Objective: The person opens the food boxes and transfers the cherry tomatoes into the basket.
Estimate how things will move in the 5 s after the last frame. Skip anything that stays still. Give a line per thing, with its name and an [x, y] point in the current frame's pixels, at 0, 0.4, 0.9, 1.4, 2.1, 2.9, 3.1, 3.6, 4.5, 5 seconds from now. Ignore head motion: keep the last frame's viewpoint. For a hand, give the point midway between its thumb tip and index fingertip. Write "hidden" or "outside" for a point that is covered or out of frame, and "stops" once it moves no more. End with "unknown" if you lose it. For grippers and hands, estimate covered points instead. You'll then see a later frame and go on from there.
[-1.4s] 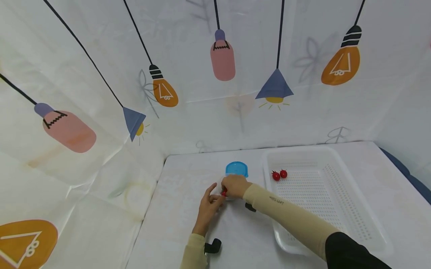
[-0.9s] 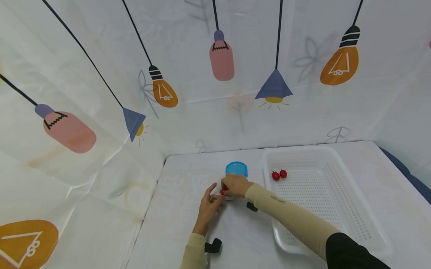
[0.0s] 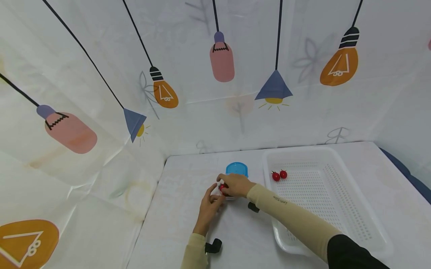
red cherry tomato: [222, 187] [222, 184] [226, 179] [233, 165] [249, 157] [274, 157] [280, 159] [289, 167] [292, 174] [292, 174]
right hand: [220, 189] [221, 188] [224, 181] [231, 167] [248, 157] [275, 157] [281, 160] [290, 167] [294, 175] [293, 172]

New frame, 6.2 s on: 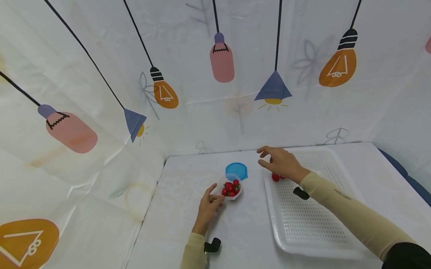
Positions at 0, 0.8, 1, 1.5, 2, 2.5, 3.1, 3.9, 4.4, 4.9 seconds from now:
right hand: [260, 158] [238, 167] [236, 169] [230, 181] [228, 187] [227, 191] [230, 193] [229, 193] [229, 190] [228, 187]

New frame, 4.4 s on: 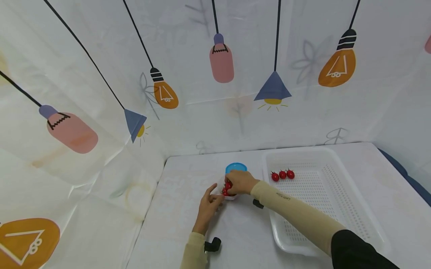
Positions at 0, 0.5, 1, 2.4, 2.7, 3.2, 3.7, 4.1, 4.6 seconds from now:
red cherry tomato: [228, 185] [228, 183] [229, 179] [259, 164] [269, 163] [285, 161] [297, 166] [299, 172] [300, 172]
right hand: [228, 190] [228, 187] [228, 183] [259, 167] [269, 166] [287, 164] [299, 170] [300, 176] [302, 176]

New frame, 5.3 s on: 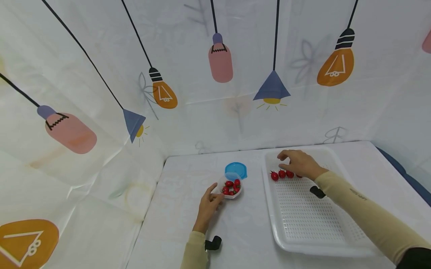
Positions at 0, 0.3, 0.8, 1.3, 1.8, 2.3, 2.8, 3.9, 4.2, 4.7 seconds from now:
right hand: [282, 164] [272, 164] [257, 165] [240, 170] [230, 173] [227, 177] [227, 186] stops

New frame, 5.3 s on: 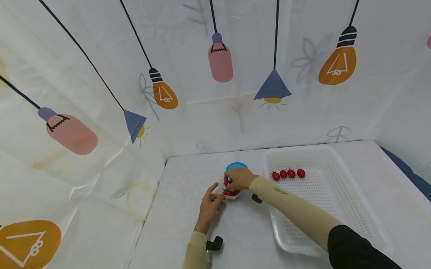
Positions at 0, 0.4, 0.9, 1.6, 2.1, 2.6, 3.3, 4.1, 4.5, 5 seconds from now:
red cherry tomato: [228, 183] [229, 177] [239, 163] [266, 152] [291, 154] [302, 161] [306, 172] stops
right hand: [227, 186] [229, 181] [239, 166] [268, 154] [293, 156] [304, 163] [310, 175] [311, 173] [304, 165] [288, 165]

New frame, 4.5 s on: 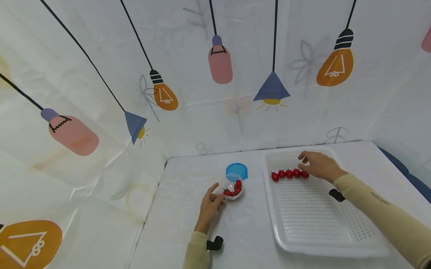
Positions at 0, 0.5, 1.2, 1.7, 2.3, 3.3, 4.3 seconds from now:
right hand: [303, 165] [287, 165] [258, 172] [243, 179] [235, 187] [234, 195] [236, 196]

